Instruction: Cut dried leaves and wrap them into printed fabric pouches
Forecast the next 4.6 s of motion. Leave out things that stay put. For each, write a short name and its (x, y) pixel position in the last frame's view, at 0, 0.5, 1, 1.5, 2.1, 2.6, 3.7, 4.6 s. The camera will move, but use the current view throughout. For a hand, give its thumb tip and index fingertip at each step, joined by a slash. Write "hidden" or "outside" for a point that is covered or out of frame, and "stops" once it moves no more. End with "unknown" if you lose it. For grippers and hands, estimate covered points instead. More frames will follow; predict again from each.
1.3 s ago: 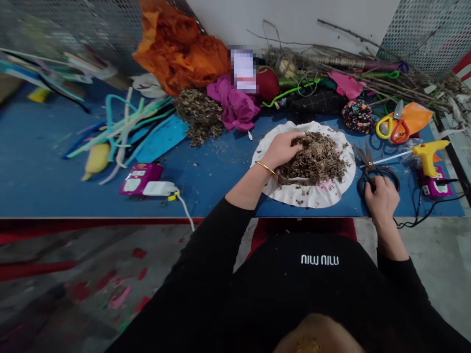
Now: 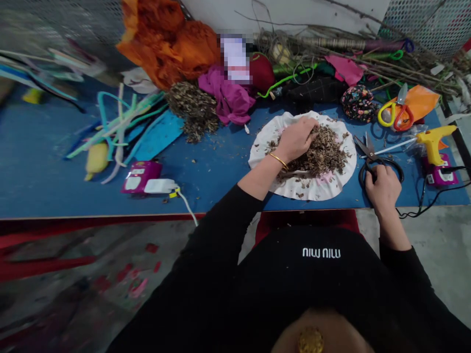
left hand: (314, 134)/(318, 128) (312, 135)/(318, 130) (316, 128)/(318, 129) (315, 137)/(316, 133) (311, 130)/(311, 133) (301, 131)/(308, 120) unknown

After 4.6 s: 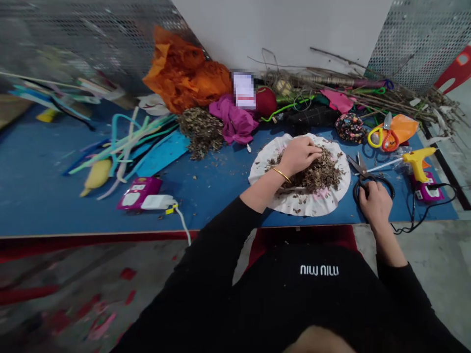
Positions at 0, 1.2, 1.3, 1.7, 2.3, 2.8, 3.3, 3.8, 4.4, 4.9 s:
black scissors: (366, 178) (367, 178) (367, 178) (367, 177) (367, 177) (368, 175) (391, 208) (389, 193) stops
pile of chopped dried leaves: (312, 171) (313, 170) (313, 170) (311, 169) (311, 170) (311, 169) (308, 169) (308, 168) (302, 167) (302, 167)
left hand: (320, 155)/(320, 155) (307, 167)/(313, 155) (306, 163)/(312, 156) (312, 159)/(311, 162) (312, 160)/(312, 164) (312, 162)/(313, 162) (312, 162)/(308, 167) (315, 179)/(314, 159) (265, 132)/(266, 142) (192, 110)/(185, 103)
right hand: (362, 188)/(364, 190) (362, 189)/(364, 190) (362, 189)/(364, 190) (362, 188)/(364, 189) (362, 189)/(364, 190) (363, 189)/(365, 189) (385, 216)/(387, 218) (343, 178)/(347, 162) (333, 152)/(334, 145) (334, 153)/(335, 151)

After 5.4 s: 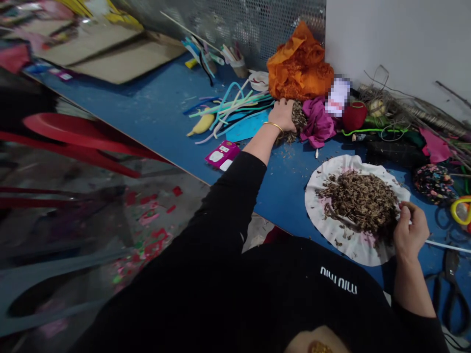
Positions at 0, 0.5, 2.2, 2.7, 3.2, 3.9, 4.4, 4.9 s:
clump of dried leaves: (292, 119) (293, 122) hidden (299, 143) stops
right hand: (405, 208)/(401, 204) (404, 206)/(399, 204) (398, 205)/(396, 202) (395, 205)/(392, 203) (394, 204)/(392, 204) (396, 204)/(395, 202) (374, 216)/(372, 206) (376, 216)/(375, 218)

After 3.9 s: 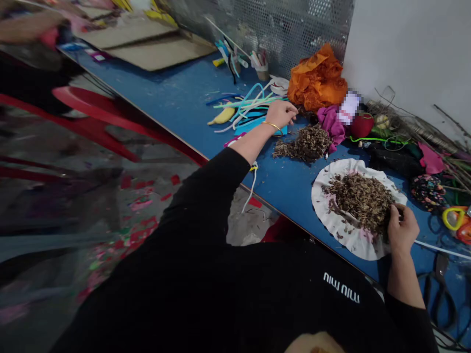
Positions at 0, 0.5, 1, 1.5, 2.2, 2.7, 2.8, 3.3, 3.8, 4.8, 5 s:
left hand: (292, 114)/(297, 116) (366, 206)/(366, 207) (370, 210)/(366, 212) (377, 210)/(376, 215) (369, 208)/(367, 210) (371, 205)/(371, 210) (372, 205)/(372, 209) (374, 210)/(371, 215) (379, 206)/(376, 209) (372, 207)/(368, 212) (373, 204)/(369, 209)
right hand: (393, 206)/(392, 206) (373, 212)/(372, 204) (376, 213)/(374, 216) (393, 210)/(387, 212) (379, 212)/(376, 215) (383, 209)/(380, 201) (381, 211)/(376, 204) (380, 211)/(377, 213) (387, 209)/(382, 209) (380, 213)/(376, 211) (376, 211)/(376, 208)

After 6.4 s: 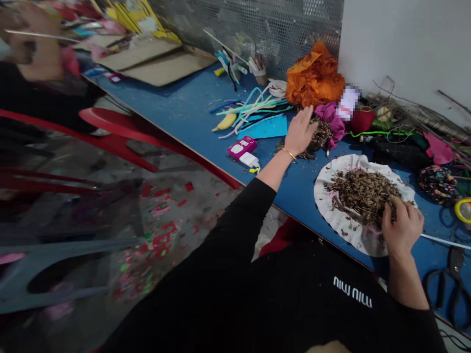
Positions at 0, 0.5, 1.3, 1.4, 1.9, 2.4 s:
left hand: (314, 123)/(309, 109) (295, 142)/(298, 144) (322, 154)/(294, 137) (318, 152)/(296, 138) (299, 159)/(297, 154) (334, 152)/(329, 156)
right hand: (387, 205)/(390, 196) (388, 206)/(389, 198) (385, 206)/(383, 200) (384, 206)/(383, 200) (382, 206)/(380, 200) (393, 205)/(390, 200)

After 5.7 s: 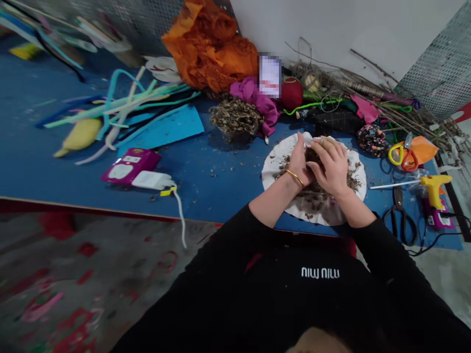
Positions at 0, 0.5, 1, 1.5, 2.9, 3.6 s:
black scissors: (398, 213) (398, 213) (398, 213) (398, 213) (415, 237) (355, 161)
pile of chopped dried leaves: (315, 175) (316, 173) (317, 174) (317, 173) (327, 175) (327, 175)
left hand: (302, 133)/(324, 140) (315, 143)/(322, 143) (312, 136)/(307, 149) (308, 136)/(301, 151) (302, 130)/(295, 145) (312, 131)/(308, 153)
right hand: (308, 160)/(308, 144) (316, 154)/(311, 145) (327, 162)/(317, 137) (326, 154)/(317, 141) (405, 245)/(406, 224) (342, 166)/(351, 152)

